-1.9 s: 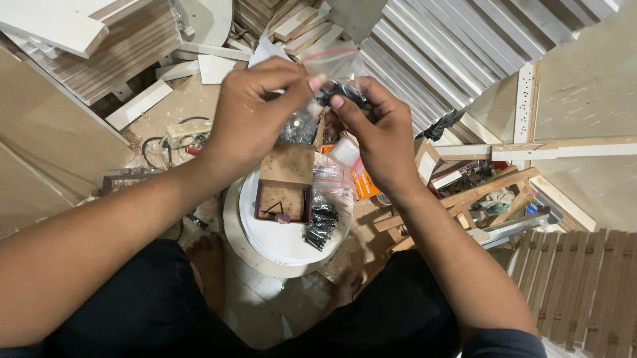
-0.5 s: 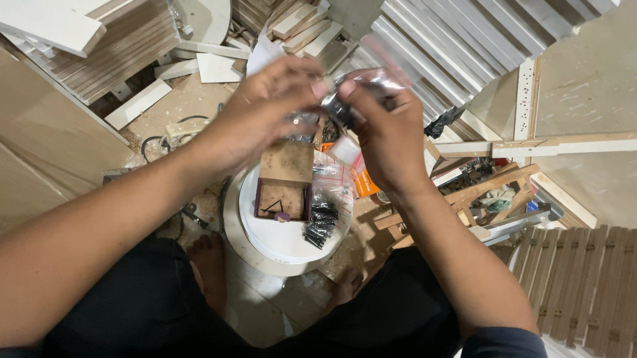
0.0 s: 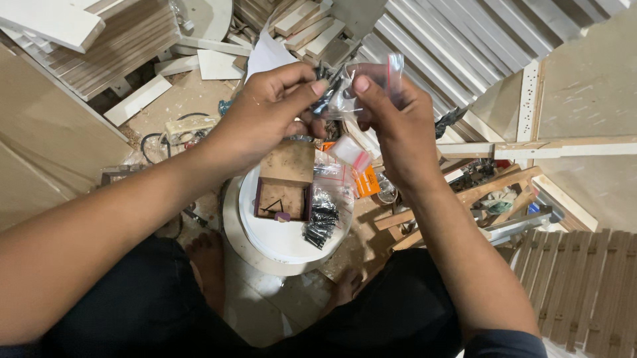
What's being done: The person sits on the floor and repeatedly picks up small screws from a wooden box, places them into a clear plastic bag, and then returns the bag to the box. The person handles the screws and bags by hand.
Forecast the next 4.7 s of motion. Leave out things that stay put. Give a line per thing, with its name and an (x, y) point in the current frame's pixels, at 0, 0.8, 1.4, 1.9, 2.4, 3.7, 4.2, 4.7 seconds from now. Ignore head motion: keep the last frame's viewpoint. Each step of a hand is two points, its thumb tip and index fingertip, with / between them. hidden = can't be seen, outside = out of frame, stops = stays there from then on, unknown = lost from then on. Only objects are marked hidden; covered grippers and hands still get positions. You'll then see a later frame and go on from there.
clear zip bag of black screws: (356, 87) (349, 112) (326, 116) (334, 104) (340, 106) (336, 76) (339, 81) (343, 81)
left hand: (325, 86)/(323, 96) (331, 95)/(327, 100) (314, 73)/(311, 97) (322, 91)/(326, 72) (324, 100)/(334, 79) (333, 116)/(336, 84) (337, 124)/(344, 93) (332, 107)/(344, 92)
right hand: (357, 85)/(353, 81) (355, 79)/(356, 92) (335, 105)/(341, 106) (346, 95)/(352, 102) (356, 85)/(355, 94) (337, 95)/(340, 96) (353, 85)/(350, 82) (341, 99)/(347, 87)

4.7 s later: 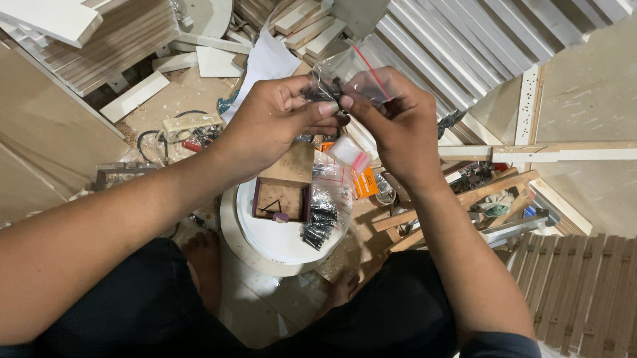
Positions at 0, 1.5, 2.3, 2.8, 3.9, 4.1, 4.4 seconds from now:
clear zip bag of black screws: (345, 82) (347, 55) (337, 74) (331, 113) (332, 123) (330, 117) (325, 120)
left hand: (334, 108)/(346, 93) (306, 61)/(327, 30) (301, 64)/(315, 30) (332, 88)/(332, 87) (330, 103)/(325, 95) (326, 89)/(323, 93) (329, 98)/(321, 103)
right hand: (343, 100)/(350, 88) (381, 69)/(371, 68) (377, 77)/(365, 74) (350, 96)/(343, 87) (337, 106)/(338, 105) (342, 104)/(343, 100) (336, 106)/(337, 107)

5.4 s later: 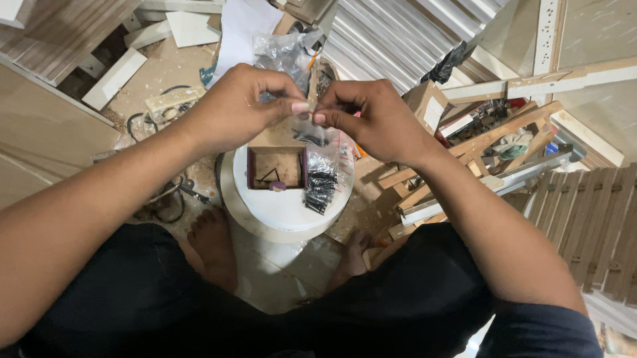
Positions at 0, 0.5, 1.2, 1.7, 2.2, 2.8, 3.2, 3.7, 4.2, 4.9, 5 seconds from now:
clear zip bag of black screws: (312, 125) (318, 167) (323, 167) stops
clear zip bag with red seal: hidden hidden hidden hidden (344, 108) (343, 76) (312, 109) (309, 96) (313, 80) (293, 81) (288, 86)
left hand: (309, 102)/(306, 114) (287, 160)/(285, 157) (267, 163)/(266, 158) (280, 153)/(282, 149) (283, 156)/(281, 151) (308, 100)/(306, 80) (312, 79)/(317, 64) (299, 89)/(298, 86) (325, 71)/(313, 76) (288, 102)/(278, 107) (285, 103)/(269, 103)
right hand: (312, 118)/(318, 121) (333, 162)/(323, 165) (357, 110)/(360, 105) (355, 125)/(344, 113) (352, 131)/(347, 128) (347, 71)/(345, 71) (300, 98)/(293, 86) (328, 71)/(327, 58) (308, 79)/(320, 80) (307, 93)/(310, 94) (304, 103)/(313, 111)

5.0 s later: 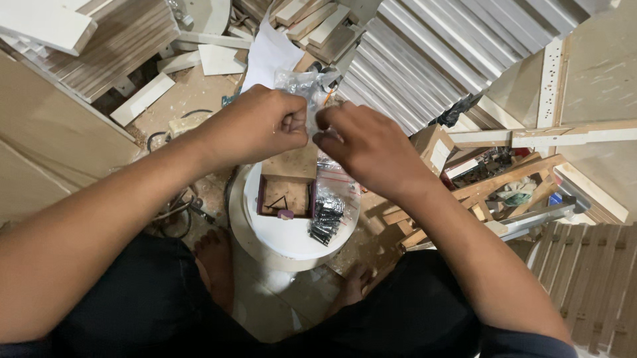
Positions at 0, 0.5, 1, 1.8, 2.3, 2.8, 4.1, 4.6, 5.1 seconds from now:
clear zip bag with red seal: (311, 121) (295, 139) (289, 157) (288, 138) (285, 135) (280, 135) (278, 142) (280, 144) (275, 134)
pair of black screws: (280, 202) (280, 202) (280, 202) hidden hidden hidden hidden hidden (294, 189)
left hand: (306, 136)/(291, 135) (294, 153)/(288, 153) (296, 182)/(312, 160) (298, 162)/(298, 138) (294, 163)/(295, 134) (284, 156)/(293, 131) (298, 159)/(298, 140) (297, 165)/(306, 139) (287, 156)/(293, 134)
right hand: (324, 138)/(332, 145) (302, 177)/(333, 182) (297, 172)/(283, 164) (278, 210)/(276, 203) (286, 209)/(277, 199) (282, 209)/(279, 197) (283, 208)/(278, 197) (286, 208)/(283, 203) (288, 195)/(284, 187)

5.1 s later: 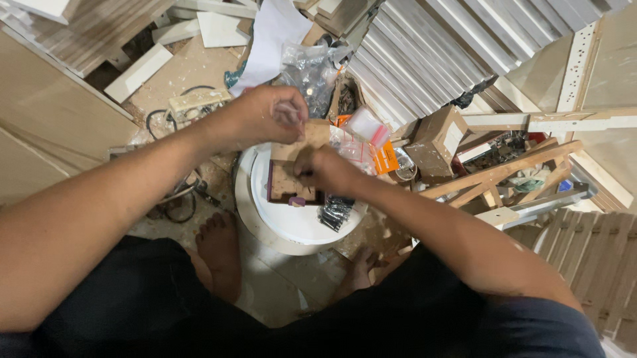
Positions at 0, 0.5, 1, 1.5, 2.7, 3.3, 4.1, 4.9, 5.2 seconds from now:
clear zip bag with red seal: (289, 119) (317, 140) (324, 140) (325, 141) (323, 141) (322, 149) (350, 103) (347, 118) (344, 115)
pair of black screws: (304, 175) (346, 122) (338, 121) (337, 119) (318, 152) (312, 171) (337, 120) (339, 144) (336, 141)
left hand: (300, 143)/(308, 119) (325, 167)/(333, 146) (341, 168)/(342, 147) (338, 166)/(342, 144) (338, 163)/(350, 143) (336, 150)/(356, 124) (335, 112)/(352, 99) (343, 125)/(368, 101) (336, 128)/(364, 100)
right hand: (297, 181)/(292, 173) (344, 124)/(346, 109) (339, 127)/(340, 115) (338, 125)/(340, 112) (338, 127)/(338, 123) (339, 132)/(340, 125) (361, 97)/(359, 94) (340, 126)/(350, 119) (347, 101)/(343, 98)

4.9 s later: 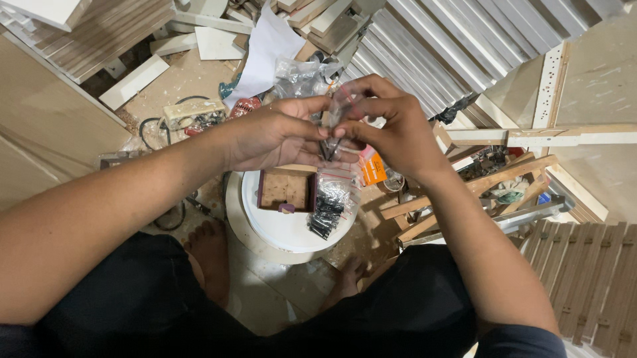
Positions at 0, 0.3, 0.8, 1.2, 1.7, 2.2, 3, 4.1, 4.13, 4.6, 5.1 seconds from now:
clear zip bag with red seal: (336, 124) (333, 121) (326, 130) (297, 133) (267, 187) (263, 189) (265, 174) (282, 156) (283, 156) (287, 148) (303, 134)
pair of black screws: (328, 148) (325, 145) (329, 147) (282, 176) (244, 200) (239, 201) (246, 187) (275, 170) (275, 170) (283, 169) (286, 162)
left hand: (332, 130)/(356, 110) (326, 133)/(352, 109) (336, 173)/(340, 91) (308, 156)/(306, 137) (283, 203)/(284, 199) (277, 203)/(277, 200) (283, 185)/(285, 183) (305, 165)/(303, 148) (306, 166)/(303, 148) (305, 166)/(308, 139) (323, 154)/(324, 139)
right hand: (329, 131)/(339, 125) (336, 108)/(332, 105) (321, 126)/(324, 127) (321, 116)/(308, 124) (305, 206)/(307, 207) (296, 201)/(302, 205) (288, 210)/(283, 199) (289, 199)/(294, 204) (288, 200)/(294, 204) (282, 191)/(291, 185) (351, 95)/(357, 86)

